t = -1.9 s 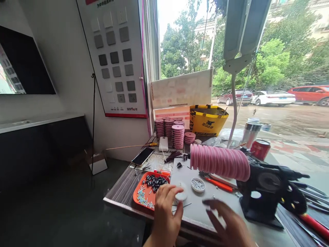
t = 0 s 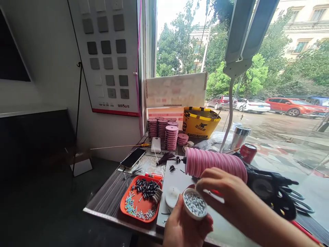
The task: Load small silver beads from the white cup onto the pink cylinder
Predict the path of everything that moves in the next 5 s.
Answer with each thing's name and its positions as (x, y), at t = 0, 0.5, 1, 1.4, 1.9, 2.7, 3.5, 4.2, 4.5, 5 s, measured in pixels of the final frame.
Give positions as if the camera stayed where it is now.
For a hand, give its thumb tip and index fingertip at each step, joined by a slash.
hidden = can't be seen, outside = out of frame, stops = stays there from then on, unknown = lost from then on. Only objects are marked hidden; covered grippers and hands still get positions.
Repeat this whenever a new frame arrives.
small white cup of silver beads: (195, 204) (195, 185) (195, 185) (194, 186) (196, 188) (196, 182) (197, 182) (198, 186) (198, 184) (200, 180)
left hand: (184, 192)/(196, 190) (184, 179)/(197, 179) (183, 179)/(197, 179) (182, 179)/(197, 180) (185, 180)/(200, 180) (185, 176)/(194, 171) (184, 176)/(195, 171) (187, 178)/(201, 177) (186, 177)/(199, 176) (188, 174)/(199, 171)
right hand: (200, 187)/(203, 197) (188, 150)/(194, 155) (189, 151)/(194, 155) (190, 160)/(198, 163) (202, 180)/(205, 185) (194, 150)/(201, 154) (195, 151)/(202, 153) (201, 180)/(202, 185) (206, 177)/(207, 180) (204, 168)/(211, 169)

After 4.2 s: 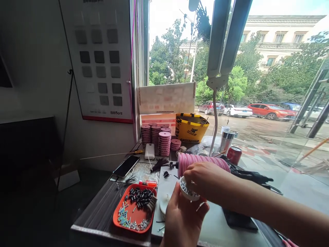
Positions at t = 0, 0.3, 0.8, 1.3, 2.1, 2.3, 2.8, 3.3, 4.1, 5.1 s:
small white cup of silver beads: (189, 189) (189, 187) (191, 184) (191, 183) (191, 183) (191, 183) (191, 183) (192, 184) (191, 183) (195, 185)
left hand: (180, 183)/(193, 181) (179, 182)/(191, 181) (181, 180)/(191, 176) (182, 179)/(188, 172) (181, 178)/(187, 172) (182, 179)/(190, 172) (182, 179)/(190, 174) (183, 180)/(192, 177) (181, 179)/(189, 173) (186, 181)/(194, 175)
right hand: (193, 184)/(194, 189) (197, 181)/(198, 183) (194, 173)/(201, 173) (191, 157)/(198, 159) (193, 158)/(197, 160) (191, 157)/(198, 160) (189, 157)/(194, 158) (191, 158)/(193, 160) (188, 152)/(188, 153) (203, 181)/(201, 182)

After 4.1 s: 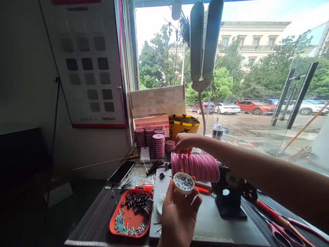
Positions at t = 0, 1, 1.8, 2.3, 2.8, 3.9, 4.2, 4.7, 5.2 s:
small white cup of silver beads: (184, 183) (188, 185) (187, 185) (188, 185) (187, 185) (187, 184) (188, 184) (188, 183) (191, 186)
left hand: (174, 180)/(182, 173) (179, 181)/(186, 175) (179, 180)/(184, 173) (178, 181)/(184, 174) (178, 181)/(184, 175) (179, 180)/(187, 175) (179, 181)/(186, 174) (179, 180)/(187, 177) (183, 181)/(194, 179)
right hand: (180, 154)/(180, 154) (193, 179)/(192, 180) (191, 161)/(191, 164) (191, 162)/(195, 165) (188, 161)/(192, 164) (182, 158)/(183, 161) (182, 158)/(183, 160) (182, 160)/(183, 161) (197, 182)/(200, 187)

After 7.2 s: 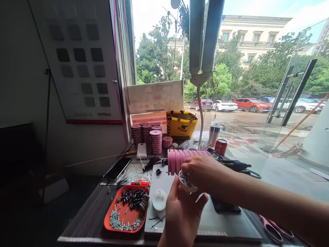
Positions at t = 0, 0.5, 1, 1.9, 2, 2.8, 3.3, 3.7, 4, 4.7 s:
left hand: (179, 176)/(190, 174) (180, 174)/(191, 174) (181, 176)/(193, 175) (180, 174)/(186, 167) (180, 174)/(186, 167) (181, 174)/(190, 170) (181, 175)/(190, 175) (182, 174)/(192, 175) stops
right hand: (192, 178)/(192, 180) (191, 170)/(192, 174) (196, 177)/(198, 179) (192, 156)/(196, 157) (192, 155)/(196, 157) (192, 165)/(190, 164) (193, 173)/(195, 178) (198, 175)/(194, 177) (195, 178)/(198, 180) (195, 174)/(194, 178)

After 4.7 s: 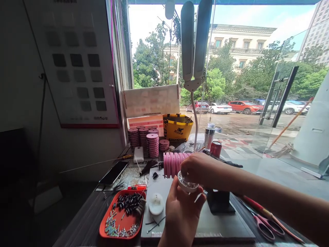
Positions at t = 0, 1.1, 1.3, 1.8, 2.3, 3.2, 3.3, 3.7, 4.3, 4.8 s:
left hand: (179, 177)/(188, 178) (179, 176)/(184, 169) (178, 176)/(184, 170) (178, 176)/(184, 169) (181, 179)/(191, 177) (179, 177)/(185, 169) (180, 177)/(185, 169) (179, 176)/(186, 169) (182, 177)/(192, 176) (182, 177)/(192, 177)
right hand: (190, 177)/(189, 181) (192, 158)/(198, 160) (191, 157)/(197, 160) (190, 157)/(194, 160) (191, 182)/(195, 185) (196, 160)/(200, 159) (195, 160)/(200, 159) (195, 160)/(200, 160) (197, 182)/(197, 182) (194, 175)/(194, 176)

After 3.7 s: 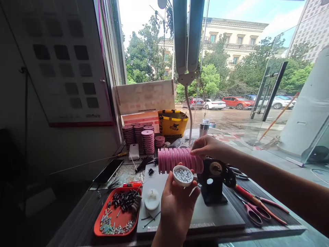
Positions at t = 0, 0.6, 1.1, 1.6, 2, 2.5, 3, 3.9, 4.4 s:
left hand: (174, 172)/(180, 165) (176, 173)/(185, 171) (176, 173)/(186, 172) (175, 173)/(181, 166) stops
right hand: (189, 155)/(194, 155) (191, 176)/(191, 177) (188, 170)/(188, 171) (195, 151)/(192, 148) (196, 151)/(194, 146) (196, 151)/(194, 146) (196, 152)/(193, 147) (197, 149)/(194, 143) (195, 151)/(192, 144)

